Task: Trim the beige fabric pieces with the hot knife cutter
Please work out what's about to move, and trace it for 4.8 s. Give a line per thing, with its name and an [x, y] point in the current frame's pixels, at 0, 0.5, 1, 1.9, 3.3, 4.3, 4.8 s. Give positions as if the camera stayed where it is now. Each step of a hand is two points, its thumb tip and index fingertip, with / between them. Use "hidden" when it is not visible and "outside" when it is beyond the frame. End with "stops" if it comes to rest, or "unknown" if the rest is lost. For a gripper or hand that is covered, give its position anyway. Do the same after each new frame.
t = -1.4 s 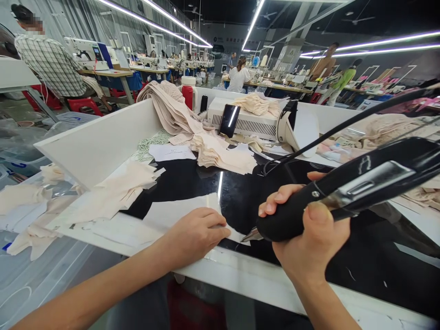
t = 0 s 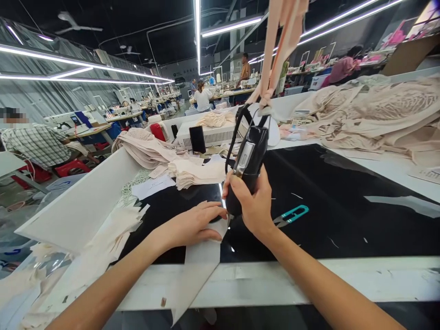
black hot knife cutter: [246, 167] [241, 169] [240, 169] [242, 172] [252, 166] [267, 181] [264, 185]
beige fabric piece: [201, 259] [199, 259] [197, 260] [198, 261] [206, 247] [207, 257] [205, 260]
left hand: [221, 239]/[226, 223] [219, 242]/[222, 227] [216, 242]/[223, 228] [218, 243]/[225, 228] [207, 250]/[216, 251] [206, 227]/[214, 227] [205, 231]/[213, 233]
right hand: [225, 175]/[237, 172] [220, 177]/[231, 173] [219, 177]/[230, 173] [219, 183]/[230, 178] [222, 182]/[241, 176] [237, 195]/[251, 176] [235, 197]/[251, 176]

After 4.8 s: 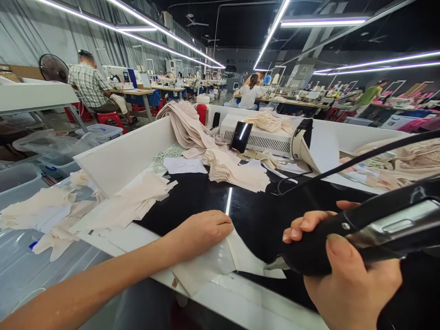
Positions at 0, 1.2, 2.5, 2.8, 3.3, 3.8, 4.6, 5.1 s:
black hot knife cutter: [375, 229] [299, 177] [334, 189] [334, 196] [316, 195] [320, 193] [399, 230] [371, 218]
beige fabric piece: [217, 257] [217, 255] [220, 253] [223, 256] [223, 253] [223, 254] [215, 242] [214, 242]
left hand: [224, 230]/[231, 235] [227, 234]/[230, 235] [229, 234]/[232, 234] [235, 244]/[235, 245] [232, 248]/[235, 248] [228, 248]/[236, 248] [249, 265]/[251, 266] [245, 267]/[254, 266]
right hand: [317, 223]/[338, 206] [266, 180]/[280, 177] [289, 189]/[303, 188] [290, 194]/[304, 195] [278, 194]/[290, 192] [281, 193]/[294, 195] [331, 223]/[346, 215] [319, 216]/[328, 209]

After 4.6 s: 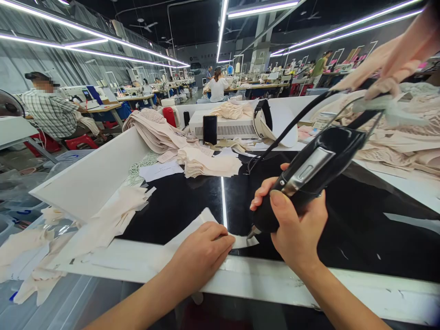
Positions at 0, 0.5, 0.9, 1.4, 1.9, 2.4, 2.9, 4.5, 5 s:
black hot knife cutter: [308, 178] [283, 175] [271, 174] [262, 170] [252, 167] [298, 152] [326, 146] [315, 153] [315, 153]
beige fabric piece: [199, 234] [199, 235] [199, 235] [198, 233] [198, 232] [203, 240] [200, 239] outside outside
teal thread snips: [300, 220] [300, 220] [300, 220] [300, 220] [300, 220] [300, 220] [300, 220] hidden outside
left hand: [230, 244]/[235, 245] [228, 247]/[237, 244] [228, 247]/[237, 244] [229, 248]/[237, 245] [228, 246]/[235, 248] [200, 214]/[201, 213] [203, 216]/[200, 217] [276, 314]/[241, 279] outside/[239, 286]
right hand: [265, 187]/[281, 178] [255, 184]/[268, 176] [250, 183]/[260, 181] [238, 180]/[251, 178] [231, 177]/[243, 177] [264, 169]/[274, 159] [287, 190]/[290, 171] unknown

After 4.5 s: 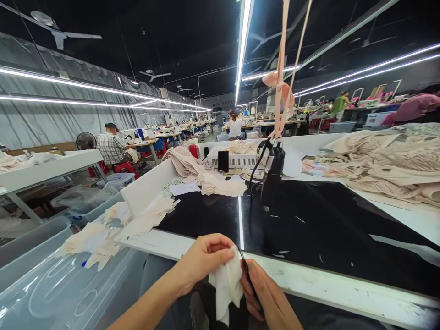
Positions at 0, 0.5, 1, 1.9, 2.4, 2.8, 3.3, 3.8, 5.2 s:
beige fabric piece: [227, 280] [225, 286] [224, 288] [221, 289] [215, 298] [213, 301] [211, 302] [211, 310] [218, 294]
teal thread snips: hidden [245, 281] [242, 282] [242, 279] [235, 276] [232, 279] [229, 281] [267, 250] [290, 232]
left hand: [243, 251]/[234, 254] [245, 257]/[232, 259] [244, 258]/[232, 260] [241, 267]/[233, 265] [233, 280]/[234, 282] [228, 283]/[231, 286] [227, 285]/[229, 288] [234, 295]/[234, 296] [194, 273]/[203, 275]

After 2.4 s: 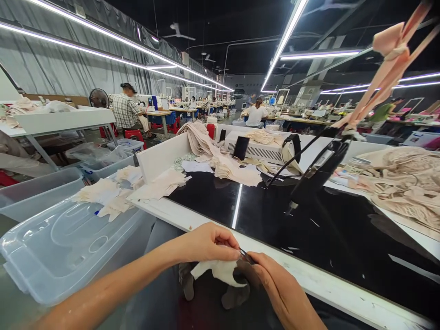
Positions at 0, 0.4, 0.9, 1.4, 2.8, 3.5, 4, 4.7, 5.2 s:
beige fabric piece: [220, 270] [216, 270] [213, 271] [211, 276] [226, 285] [263, 274] [239, 194] [238, 163] [235, 170]
teal thread snips: [247, 258] [244, 260] [241, 260] [275, 241] [297, 229] stops
left hand: [241, 259]/[239, 261] [235, 260]/[235, 263] [233, 262]/[233, 264] [239, 272]/[237, 272] [208, 246]/[210, 247] [236, 214]/[218, 224] [228, 173]/[214, 184] [232, 146]/[229, 150] [226, 164]/[222, 166]
right hand: [253, 262]/[239, 259] [249, 263]/[239, 266] [245, 260]/[242, 280] [279, 249]/[272, 246] [226, 239]/[225, 243] [233, 238]/[220, 231] [233, 200]/[234, 210] [252, 161]/[252, 163] [247, 174]/[250, 174]

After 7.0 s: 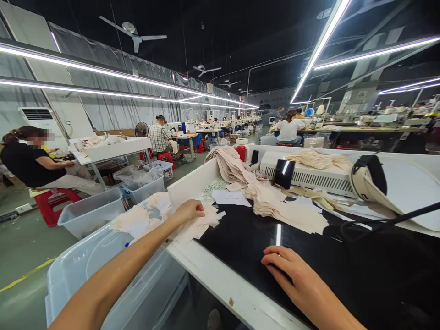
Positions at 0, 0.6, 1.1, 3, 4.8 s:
beige fabric piece: [196, 223] [203, 224] [197, 220] [288, 299] [264, 261]
left hand: [207, 213]/[202, 212] [214, 206]/[216, 209] [209, 198]/[211, 202] [295, 286]/[292, 275] outside/[310, 320]
right hand: [268, 263]/[261, 268] [250, 256]/[246, 258] [247, 254]/[244, 255] unknown

